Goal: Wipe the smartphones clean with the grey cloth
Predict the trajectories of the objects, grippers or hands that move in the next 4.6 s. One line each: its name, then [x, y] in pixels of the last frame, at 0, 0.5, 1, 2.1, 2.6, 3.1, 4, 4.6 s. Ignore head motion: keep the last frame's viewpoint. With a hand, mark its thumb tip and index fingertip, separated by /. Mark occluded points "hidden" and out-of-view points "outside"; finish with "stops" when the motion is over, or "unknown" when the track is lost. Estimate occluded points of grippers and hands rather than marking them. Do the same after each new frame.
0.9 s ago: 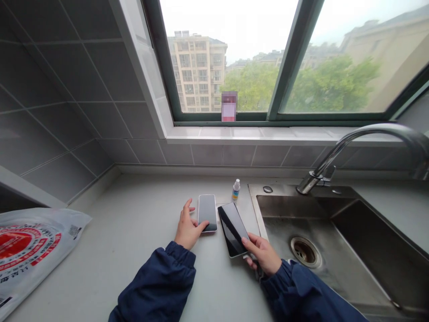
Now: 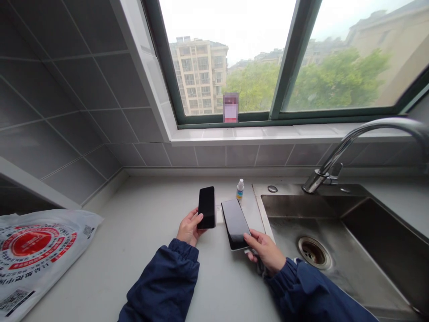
large black smartphone: [236, 224] [232, 218] [233, 205] stops
pink smartphone: [207, 207] [205, 215] [210, 217] [233, 239] [231, 241] [231, 244] [232, 245] [229, 241]
grey cloth: [258, 264] [253, 259] [260, 237] [260, 242] [254, 240] [257, 247] [261, 249] [260, 254]
left hand: [205, 215]/[201, 208] [203, 220]/[204, 204] [199, 211]/[214, 207] [218, 223]/[241, 226] [217, 224]/[242, 234] [219, 231]/[245, 246] [219, 229]/[249, 235] [217, 225]/[243, 232]
right hand: [243, 234]/[240, 237] [235, 229]/[235, 231] [249, 227]/[248, 226] [257, 226]/[253, 226] [252, 226]/[251, 228] [252, 227]/[250, 227] [267, 242]/[268, 240] [250, 238]/[254, 235]

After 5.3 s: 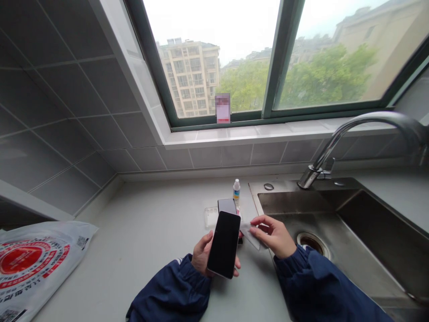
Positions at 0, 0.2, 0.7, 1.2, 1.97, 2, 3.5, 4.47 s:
pink smartphone: [225, 244] [225, 247] [227, 252] [224, 249] [222, 246] [222, 246] [226, 256] [225, 244]
grey cloth: [251, 235] [250, 235] [255, 239] [256, 246] [248, 248] [248, 248] [229, 223] [226, 246]
left hand: [212, 229]/[240, 234] [214, 230]/[242, 238] [216, 232]/[248, 248] [213, 232]/[239, 247] [210, 234]/[238, 232] [210, 234]/[238, 232] [216, 232]/[243, 247] [207, 226]/[239, 235]
right hand: [250, 229]/[252, 226] [251, 228]/[252, 225] [249, 232]/[249, 227] [259, 240]/[254, 230] [241, 248]/[246, 246] [241, 248]/[247, 248] [240, 250]/[232, 235] [222, 304]/[213, 257]

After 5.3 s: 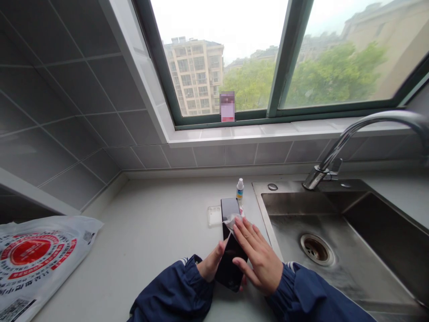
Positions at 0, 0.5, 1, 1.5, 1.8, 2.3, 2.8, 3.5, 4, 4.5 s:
pink smartphone: [232, 258] [229, 245] [223, 240] [228, 240] [232, 253] [231, 256] [222, 237] [225, 238] [232, 256] [227, 246]
grey cloth: [233, 223] [226, 243] [223, 256] [223, 249] [232, 232] [234, 224] [221, 253] [221, 251] [233, 221] [225, 230]
left hand: [222, 241]/[242, 229] [207, 226]/[241, 233] [200, 223]/[236, 226] [202, 228]/[233, 223] [214, 236]/[240, 229] [217, 241]/[238, 225] [198, 226]/[226, 219] [200, 230]/[223, 220] [215, 239]/[237, 224] [208, 230]/[230, 221]
right hand: [237, 257]/[234, 228] [223, 293]/[217, 251] [219, 318]/[210, 271] [222, 294]/[214, 258] [230, 268]/[227, 237] [234, 260]/[234, 230] [220, 313]/[212, 267] [218, 307]/[212, 263] [237, 255]/[236, 227] [230, 271]/[226, 240]

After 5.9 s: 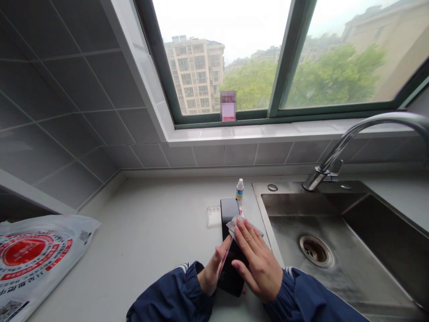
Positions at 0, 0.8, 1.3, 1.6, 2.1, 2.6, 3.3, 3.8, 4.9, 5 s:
pink smartphone: [233, 260] [224, 244] [225, 240] [233, 247] [233, 257] [225, 242] [221, 238] [227, 236] [226, 241] [226, 243]
grey cloth: [238, 226] [223, 229] [223, 255] [229, 248] [237, 224] [222, 243] [219, 257] [221, 248] [252, 264] [254, 264]
left hand: [219, 245]/[241, 227] [204, 227]/[224, 217] [203, 226]/[222, 220] [209, 234]/[232, 225] [224, 248]/[238, 227] [201, 226]/[222, 218] [199, 223]/[223, 217] [208, 226]/[224, 218] unknown
right hand: [236, 259]/[236, 229] [234, 268]/[228, 239] [221, 321]/[211, 270] [223, 298]/[217, 256] [239, 258]/[239, 229] [228, 282]/[221, 251] [230, 276]/[219, 267] [238, 266]/[226, 254] [247, 236]/[243, 238] [245, 238]/[243, 241]

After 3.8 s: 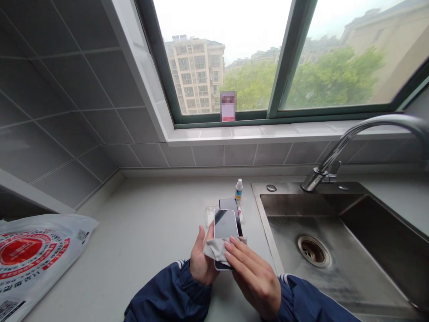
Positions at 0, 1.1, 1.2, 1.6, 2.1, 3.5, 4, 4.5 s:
pink smartphone: [226, 236] [224, 242] [224, 243] [215, 232] [218, 235] [238, 267] [238, 270] [236, 270]
grey cloth: [219, 249] [250, 264] [252, 265] [250, 249] [233, 241] [228, 228] [224, 233] [227, 237]
right hand: [236, 266]/[224, 254] [245, 237]/[242, 238] [244, 238]/[242, 241] [249, 231]/[250, 234] [244, 263]/[237, 249] [240, 275]/[235, 232] [243, 289]/[232, 239] [241, 290]/[231, 240]

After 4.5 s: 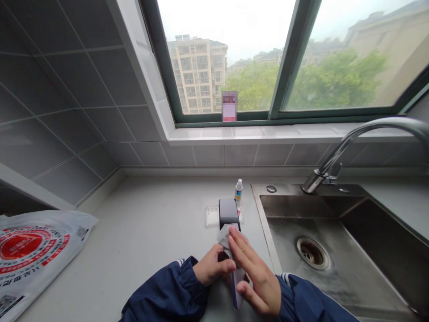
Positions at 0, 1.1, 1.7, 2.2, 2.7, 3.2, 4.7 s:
pink smartphone: [235, 270] [236, 272] [237, 276] [237, 276] [237, 275] [238, 278] [234, 261]
left hand: [233, 265]/[241, 245] [237, 269]/[247, 268] [238, 270]/[247, 265] [238, 272]/[247, 267] [237, 269]/[247, 267] [237, 273]/[248, 261] [228, 255]/[240, 246]
right hand: [239, 290]/[230, 240] [241, 270]/[236, 231] [242, 271]/[235, 234] [241, 262]/[237, 234] [240, 262]/[236, 233] unknown

